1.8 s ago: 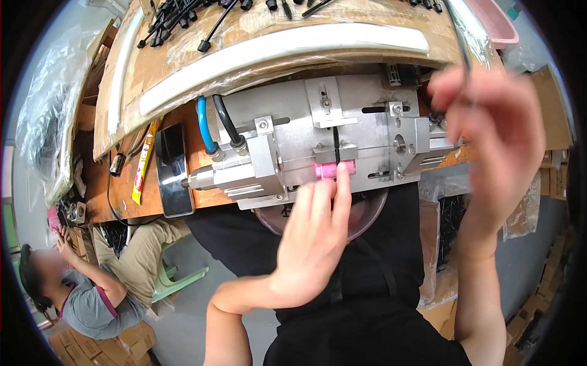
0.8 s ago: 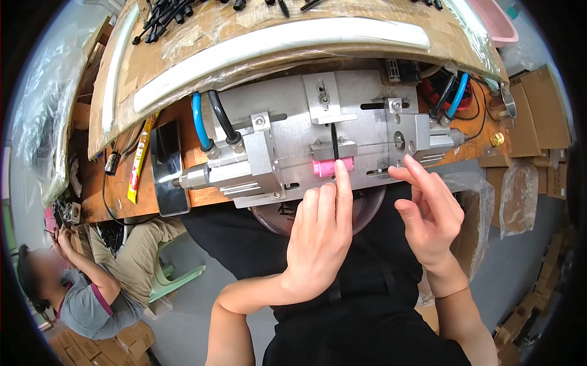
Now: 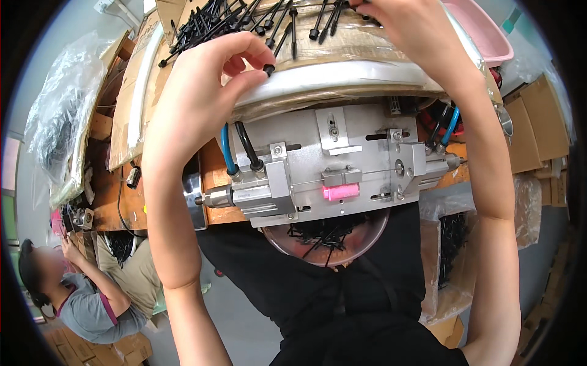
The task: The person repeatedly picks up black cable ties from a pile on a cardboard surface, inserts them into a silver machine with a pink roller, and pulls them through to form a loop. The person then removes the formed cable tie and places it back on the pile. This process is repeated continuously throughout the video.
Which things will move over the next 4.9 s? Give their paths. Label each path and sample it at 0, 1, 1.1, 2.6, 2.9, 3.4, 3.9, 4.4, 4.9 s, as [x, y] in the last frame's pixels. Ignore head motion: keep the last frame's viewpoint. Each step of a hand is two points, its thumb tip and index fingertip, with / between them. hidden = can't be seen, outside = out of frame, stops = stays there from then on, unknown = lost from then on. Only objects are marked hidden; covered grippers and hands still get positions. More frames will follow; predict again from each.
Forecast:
black plastic wand: [280, 46] [346, 197] [346, 197] hidden hidden hidden hidden hidden hidden
black plastic wand: hidden hidden hidden [234, 47] [299, 144] [345, 180] hidden hidden hidden
black plastic wand: hidden hidden hidden hidden hidden hidden hidden [247, 84] [344, 178]
left hand: [259, 74]/[260, 59] [286, 59]/[295, 30] [288, 55]/[292, 32] [238, 60]/[240, 39] [302, 208]/[309, 150] [342, 230]/[350, 188] [273, 9]/[273, 2] [261, 91]/[248, 79] [342, 229]/[345, 191]
right hand: [364, 5]/[361, 0] [356, 229]/[365, 194] [352, 230]/[359, 194] [348, 230]/[345, 197] [350, 233]/[355, 191] [389, 220]/[401, 177] outside outside [491, 114]/[476, 79]

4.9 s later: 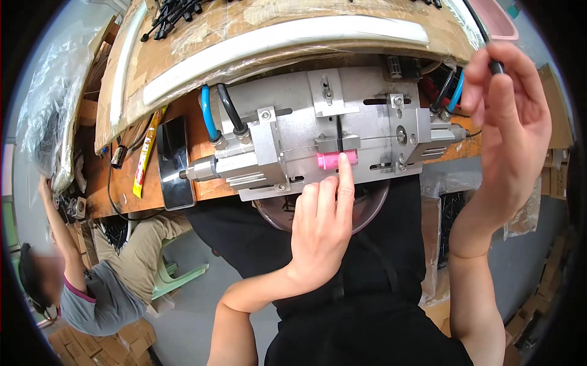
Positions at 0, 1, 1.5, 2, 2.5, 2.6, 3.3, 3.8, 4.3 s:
black plastic wand: [482, 33] [343, 150] hidden hidden hidden hidden hidden hidden hidden
black plastic wand: hidden hidden hidden [278, 20] [274, 17] [275, 16] [273, 104] [339, 147] hidden
left hand: [339, 202]/[342, 159] [285, 186]/[273, 126] [187, 15]/[186, 8] [222, 21]/[221, 6] [224, 37]/[228, 17] [225, 41]/[231, 19] [278, 176]/[276, 124] [332, 200]/[343, 151] [209, 27]/[218, 10]
right hand: [501, 81]/[483, 45] [349, 201]/[341, 147] outside outside outside outside outside [493, 30]/outside [345, 204]/[345, 165]

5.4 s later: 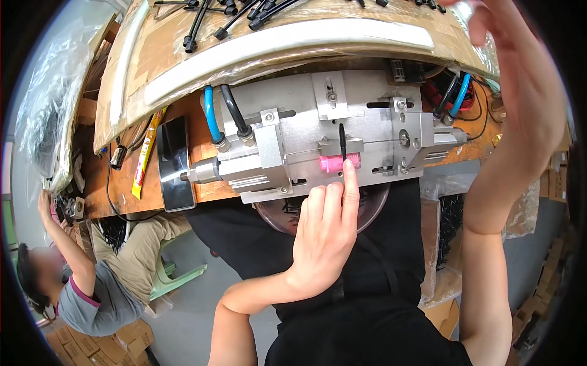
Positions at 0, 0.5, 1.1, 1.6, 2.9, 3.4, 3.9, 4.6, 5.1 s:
black plastic wand: hidden [370, 164] [356, 163] hidden hidden hidden hidden hidden hidden
black plastic wand: hidden hidden [318, 47] [340, 151] hidden hidden hidden hidden hidden
black plastic wand: hidden hidden hidden hidden hidden [234, 13] [306, 94] hidden hidden
black plastic wand: hidden hidden hidden hidden hidden hidden hidden [394, 191] [344, 159]
left hand: [336, 207]/[347, 161] [286, 56]/[300, 29] [300, 157]/[323, 80] [334, 207]/[344, 158] [345, 206]/[347, 157] [225, 22]/[232, 14] [306, 177]/[316, 113] [341, 177]/[362, 121] [313, 1]/outside

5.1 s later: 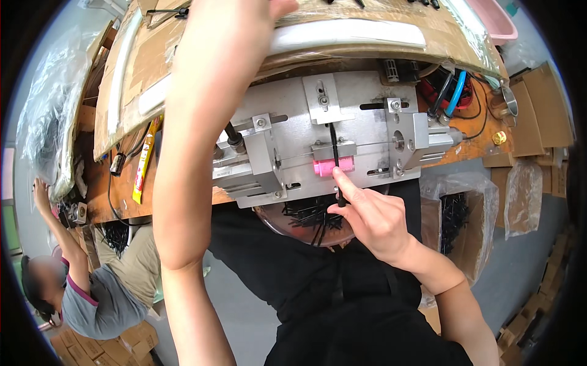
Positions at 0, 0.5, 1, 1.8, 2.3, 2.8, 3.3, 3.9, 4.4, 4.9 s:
black plastic wand: hidden [287, 22] [301, 18] [318, 19] [307, 122] [332, 153] [335, 164] hidden hidden hidden
black plastic wand: hidden hidden hidden hidden hidden hidden [277, 8] [340, 150] hidden hidden
black plastic wand: hidden hidden hidden hidden hidden hidden hidden [501, 42] [338, 162] hidden
left hand: [296, 6]/[274, 6] [262, 25]/[241, 15] [344, 211]/[343, 170] [281, 25]/[281, 19] [297, 193]/[311, 133] [328, 210]/[337, 162] [262, 48]/[275, 30] [339, 204]/[348, 157] [301, 3]/outside [330, 209]/[333, 165]
right hand: [335, 205]/[337, 165] outside unknown

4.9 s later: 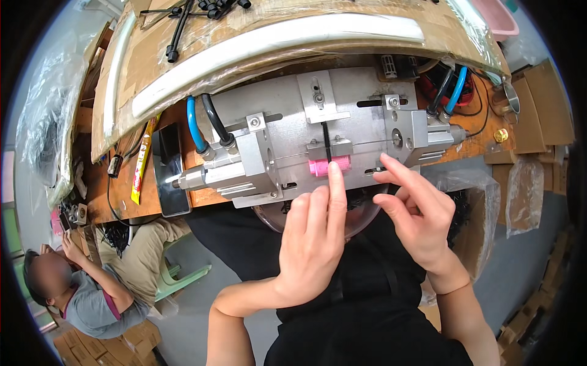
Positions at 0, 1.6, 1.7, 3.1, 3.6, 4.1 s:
left hand: [330, 208]/[334, 165] [337, 208]/[342, 164] [338, 206]/[343, 162] [332, 214]/[343, 164] [241, 13]/outside [327, 215]/[337, 168]
right hand: [371, 200]/[383, 155] [492, 2]/outside [497, 16]/outside outside outside outside

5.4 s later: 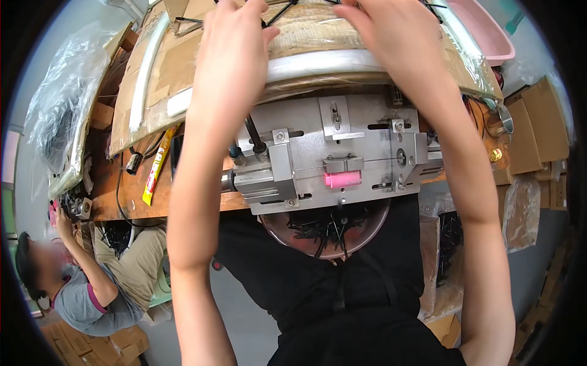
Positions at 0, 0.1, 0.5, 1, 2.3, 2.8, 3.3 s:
black plastic wand: hidden hidden [275, 23] [347, 170] hidden hidden hidden
left hand: [272, 32]/[271, 14] [276, 29]/[274, 17] [278, 43]/[280, 24] [336, 221]/[350, 179] [331, 221]/[342, 177] [336, 211]/[349, 164] [275, 20]/[269, 15]
right hand: [350, 21]/[354, 2] [338, 6]/outside outside unknown

